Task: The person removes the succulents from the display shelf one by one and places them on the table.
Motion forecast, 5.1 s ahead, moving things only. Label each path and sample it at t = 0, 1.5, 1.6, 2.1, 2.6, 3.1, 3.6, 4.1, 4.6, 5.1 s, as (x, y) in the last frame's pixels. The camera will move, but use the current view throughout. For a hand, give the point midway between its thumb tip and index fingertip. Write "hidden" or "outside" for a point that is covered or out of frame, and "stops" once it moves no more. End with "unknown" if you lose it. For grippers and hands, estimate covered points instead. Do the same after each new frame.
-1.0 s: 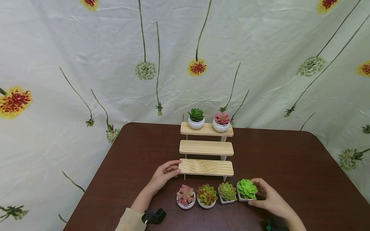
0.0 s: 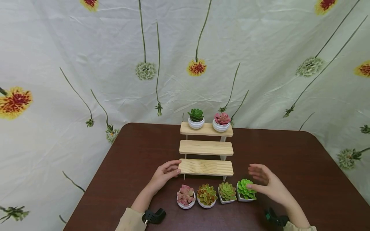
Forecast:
deep pink succulent in round white pot: (221, 122) (221, 122) (221, 122) (221, 122) (221, 122) (221, 122) (222, 122) (223, 124) (229, 129) (236, 137)
right hand: (240, 174) (232, 140) (231, 138) (226, 130) (220, 125) (217, 123) (216, 121) (217, 124) (223, 128) (228, 137)

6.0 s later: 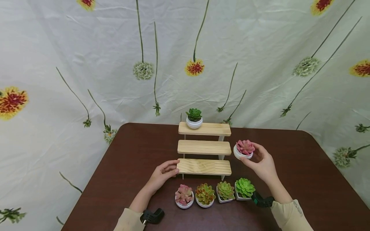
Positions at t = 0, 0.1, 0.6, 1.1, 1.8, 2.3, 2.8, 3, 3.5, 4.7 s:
deep pink succulent in round white pot: (244, 150) (245, 151) (246, 158) (246, 162) (245, 166) (243, 168) stops
right hand: (237, 150) (238, 151) (239, 158) (239, 162) (238, 166) (236, 168) (235, 169) (235, 169) (236, 165) (233, 148)

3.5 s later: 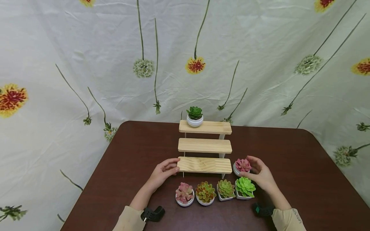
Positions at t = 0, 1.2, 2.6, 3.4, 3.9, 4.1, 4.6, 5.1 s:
right hand: (236, 164) (234, 147) (215, 128) (203, 122) (197, 119) (195, 118) (193, 117) (191, 116)

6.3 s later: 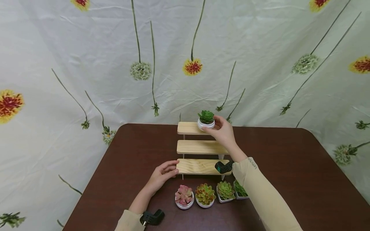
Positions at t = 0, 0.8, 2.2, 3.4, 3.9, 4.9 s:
dark green succulent in round white pot: (206, 121) (224, 127) (258, 148) (262, 166) (260, 168) (260, 168)
right hand: (201, 121) (218, 129) (252, 149) (254, 167) stops

